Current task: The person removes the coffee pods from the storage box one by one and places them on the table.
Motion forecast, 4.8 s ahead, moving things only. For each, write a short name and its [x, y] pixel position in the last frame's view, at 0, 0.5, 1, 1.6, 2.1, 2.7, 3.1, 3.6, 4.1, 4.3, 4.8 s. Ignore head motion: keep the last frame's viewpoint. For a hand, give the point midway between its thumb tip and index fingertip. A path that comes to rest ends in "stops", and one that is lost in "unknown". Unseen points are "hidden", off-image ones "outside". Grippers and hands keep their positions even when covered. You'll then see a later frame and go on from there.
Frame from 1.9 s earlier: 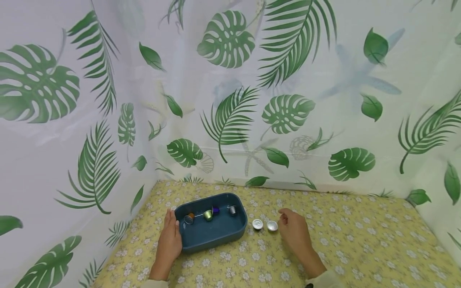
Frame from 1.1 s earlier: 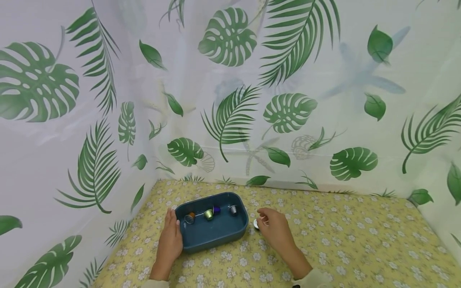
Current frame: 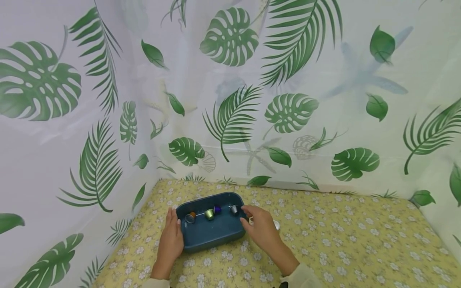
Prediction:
right hand: [247, 207] [240, 208] [235, 210] [232, 211] [232, 208] [233, 205] [232, 204] [232, 207] stops

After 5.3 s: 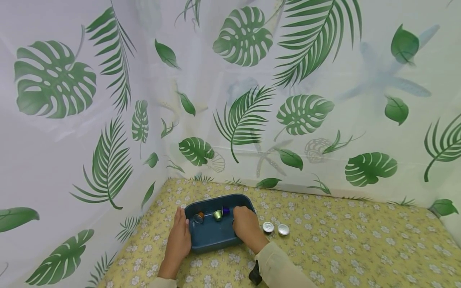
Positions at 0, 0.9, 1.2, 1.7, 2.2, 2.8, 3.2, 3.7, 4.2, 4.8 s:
silver coffee pod: hidden [233, 212] [235, 215] [234, 215] [234, 216] [237, 218] [241, 219] [250, 222] [259, 225] [270, 228]
right hand: [242, 214] [240, 209] [241, 208] [240, 208] [239, 209] [242, 211] [246, 211] [254, 215] [263, 218] [273, 221]

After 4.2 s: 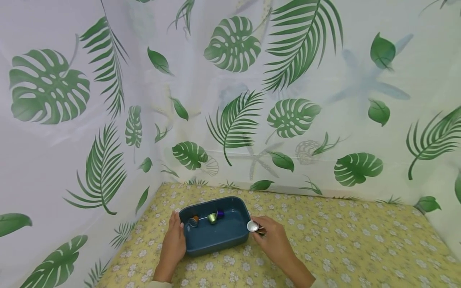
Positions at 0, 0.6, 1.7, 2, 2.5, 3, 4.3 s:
silver coffee pod: [253, 226] [264, 228] [284, 225] [289, 225] [292, 227] [293, 229] [294, 233]
right hand: [257, 219] [266, 221] [285, 218] [288, 218] [291, 219] [292, 221] [293, 225]

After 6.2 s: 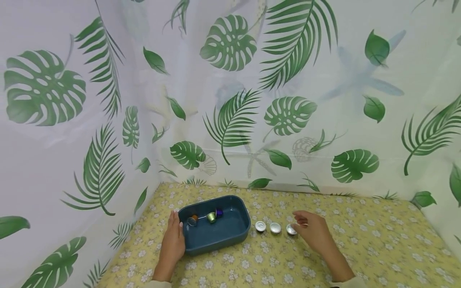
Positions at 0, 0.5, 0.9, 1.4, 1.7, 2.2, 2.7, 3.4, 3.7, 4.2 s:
right hand: [294, 213] [281, 210] [274, 209] [262, 205] [255, 205] [246, 203] [240, 204] [232, 206] [229, 206] [223, 207]

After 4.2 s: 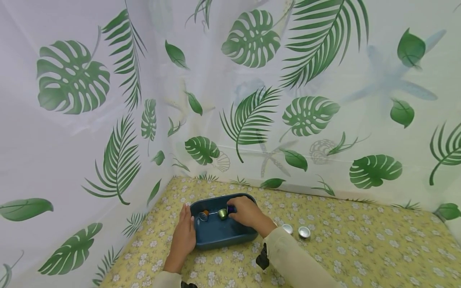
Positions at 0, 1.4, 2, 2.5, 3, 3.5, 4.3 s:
purple coffee pod: [231, 210] hidden hidden [227, 219] [227, 217] [231, 216] [238, 219]
right hand: [235, 205] [236, 211] [235, 213] [234, 214] [235, 213] [237, 211] [244, 214]

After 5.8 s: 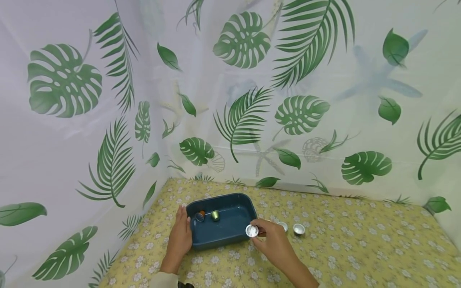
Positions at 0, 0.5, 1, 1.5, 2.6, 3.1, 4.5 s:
purple coffee pod: [252, 231] [263, 235] [268, 238] [268, 237] [267, 239] [267, 239] hidden
right hand: [256, 224] [265, 228] [269, 230] [270, 230] [269, 232] [272, 233] [260, 220]

